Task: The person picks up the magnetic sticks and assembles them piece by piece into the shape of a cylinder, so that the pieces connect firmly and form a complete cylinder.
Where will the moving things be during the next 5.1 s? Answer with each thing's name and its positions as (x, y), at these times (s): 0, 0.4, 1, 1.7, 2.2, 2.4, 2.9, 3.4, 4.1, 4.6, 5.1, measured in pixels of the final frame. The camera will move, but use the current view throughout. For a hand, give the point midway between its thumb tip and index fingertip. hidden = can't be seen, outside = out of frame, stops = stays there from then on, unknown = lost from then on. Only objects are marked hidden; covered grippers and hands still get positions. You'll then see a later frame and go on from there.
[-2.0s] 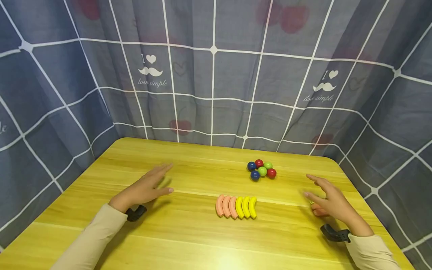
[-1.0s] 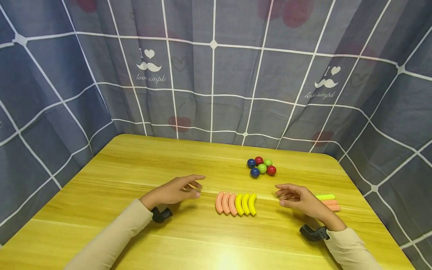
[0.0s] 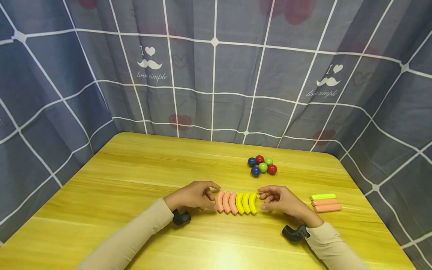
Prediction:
bunch of pink and yellow curved magnetic sticks: (239, 203) (239, 203) (225, 195) (205, 186) stops
yellow curved magnetic stick: (252, 203) (252, 203) (238, 196) (218, 186) (218, 186) (218, 186) (218, 186) (218, 186) (219, 184) (225, 189) (234, 192)
pink curved magnetic stick: (219, 201) (220, 201) (206, 193) (188, 183) stops
pink curved magnetic stick: (226, 202) (226, 201) (212, 194) (193, 184) stops
blue magnetic ball: (256, 171) (256, 171) (256, 171) (256, 171) (256, 171) (256, 171) (256, 171) (256, 171) (254, 175) (253, 181) (253, 185)
left hand: (216, 200) (218, 201) (205, 194) (187, 183) (187, 181) (189, 181) (207, 186) (217, 186) (220, 187) (226, 194) (234, 197)
right hand: (259, 201) (255, 204) (240, 197) (220, 188) (225, 186) (230, 188) (254, 184) (259, 178) (253, 176) (253, 184) (252, 188)

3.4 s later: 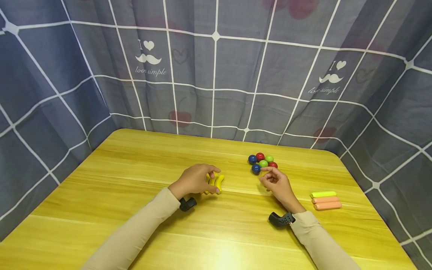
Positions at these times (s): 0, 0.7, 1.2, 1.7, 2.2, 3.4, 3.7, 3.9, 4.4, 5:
yellow curved magnetic stick: (219, 183) (219, 182) (226, 187) (235, 190) (242, 191) (247, 203) (247, 203) (247, 203) (250, 206) (252, 208)
blue magnetic ball: (256, 169) (255, 173) (254, 179) (254, 183) (254, 188) (250, 186) (250, 186) (251, 187) (247, 188) (239, 195)
left hand: (218, 184) (221, 185) (227, 192) (235, 195) (237, 198) (242, 189) (248, 185) (253, 185) (251, 191) (242, 198)
right hand: (260, 176) (254, 174) (253, 181) (252, 186) (253, 191) (270, 172) (276, 167) stops

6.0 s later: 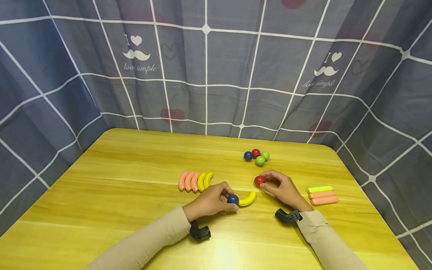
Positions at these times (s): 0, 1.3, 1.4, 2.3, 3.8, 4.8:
pink curved magnetic stick: (182, 181) (182, 181) (182, 181) (182, 181) (173, 171) (207, 179)
blue magnetic ball: (233, 200) (232, 193) (231, 191) (236, 197) stops
left hand: (234, 205) (234, 195) (233, 193) (237, 200) (173, 170) (209, 174)
right hand: (259, 183) (257, 187) (257, 187) (252, 199) stops

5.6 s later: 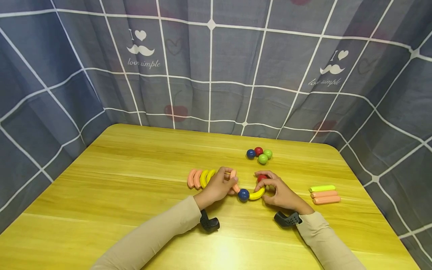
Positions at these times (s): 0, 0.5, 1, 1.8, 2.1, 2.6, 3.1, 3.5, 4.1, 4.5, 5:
yellow curved magnetic stick: (257, 195) (257, 195) (254, 199) (254, 203) (254, 203) (254, 203) (254, 203) (254, 203) (254, 203) (261, 199) (266, 194)
pink curved magnetic stick: (234, 181) (235, 178) (238, 178) (239, 178) (240, 179) (240, 180) (241, 180) (241, 180) (240, 181) (241, 185) (244, 192)
blue magnetic ball: (244, 195) (242, 193) (239, 194) (239, 196) (239, 196) (239, 196) (239, 196) (239, 196) (239, 196) (246, 201) (257, 201)
red magnetic ball: (261, 178) (264, 182) (265, 187) (267, 194) (267, 194) (267, 194) (267, 194) (267, 194) (267, 193) (264, 184) (261, 177)
green magnetic ball: (263, 159) (263, 159) (263, 159) (263, 159) (263, 163) (257, 173) (254, 177) (253, 177) (253, 177) (249, 176) (244, 177)
left hand: (234, 176) (236, 178) (238, 180) (238, 180) (240, 181) (240, 182) (240, 182) stops
right hand: (258, 198) (257, 187) (262, 188) (264, 162) (263, 164) (259, 174) (255, 179) (256, 179) (264, 188) (264, 185) (266, 185)

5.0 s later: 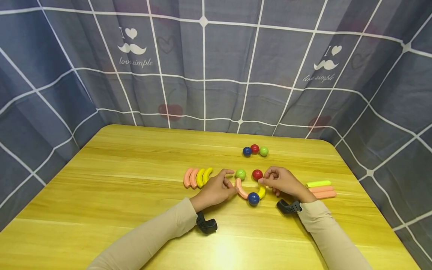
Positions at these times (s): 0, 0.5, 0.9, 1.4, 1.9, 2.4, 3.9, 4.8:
yellow curved magnetic stick: (262, 191) (265, 186) (263, 178) (262, 176) (257, 176) (256, 178) (254, 176) (257, 179)
pink curved magnetic stick: (240, 190) (244, 191) (250, 193) (252, 193) (257, 196) (257, 199) (255, 202) (251, 204)
pink curved magnetic stick: (186, 178) (186, 178) (186, 178) (186, 178) (184, 171) (219, 179) (234, 185) (234, 182)
blue magnetic ball: (253, 199) (261, 197) (267, 192) (269, 192) (269, 190) (268, 188) (265, 185) hidden
red magnetic ball: (257, 175) (255, 172) (252, 170) (250, 170) (243, 175) (242, 177) (240, 173) (243, 174)
green magnetic ball: (240, 175) (240, 176) (240, 179) (241, 181) (241, 190) (242, 193) (242, 200) (239, 199)
left hand: (234, 183) (227, 184) (193, 166) (186, 171) (186, 165) (221, 174) (233, 183) (235, 182)
right hand: (262, 182) (262, 183) (260, 175) (259, 181) (259, 182) (260, 175) (245, 203) (243, 205)

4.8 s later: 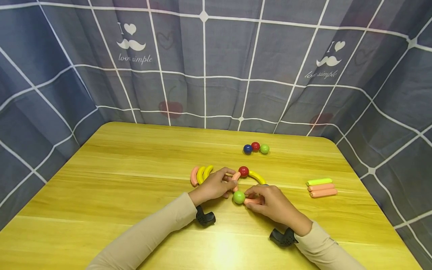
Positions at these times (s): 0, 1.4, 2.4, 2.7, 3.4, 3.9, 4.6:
green magnetic ball: (239, 197) (233, 197) (232, 192) stops
pink straight magnetic stick: (324, 193) (324, 193) (324, 193) (323, 193) (310, 192) (277, 181) (270, 184)
left hand: (235, 180) (236, 183) (232, 193) (233, 193) (232, 193) (233, 194) (232, 190)
right hand: (243, 203) (260, 198) (325, 192) (333, 197) (312, 199) (274, 188) (264, 192)

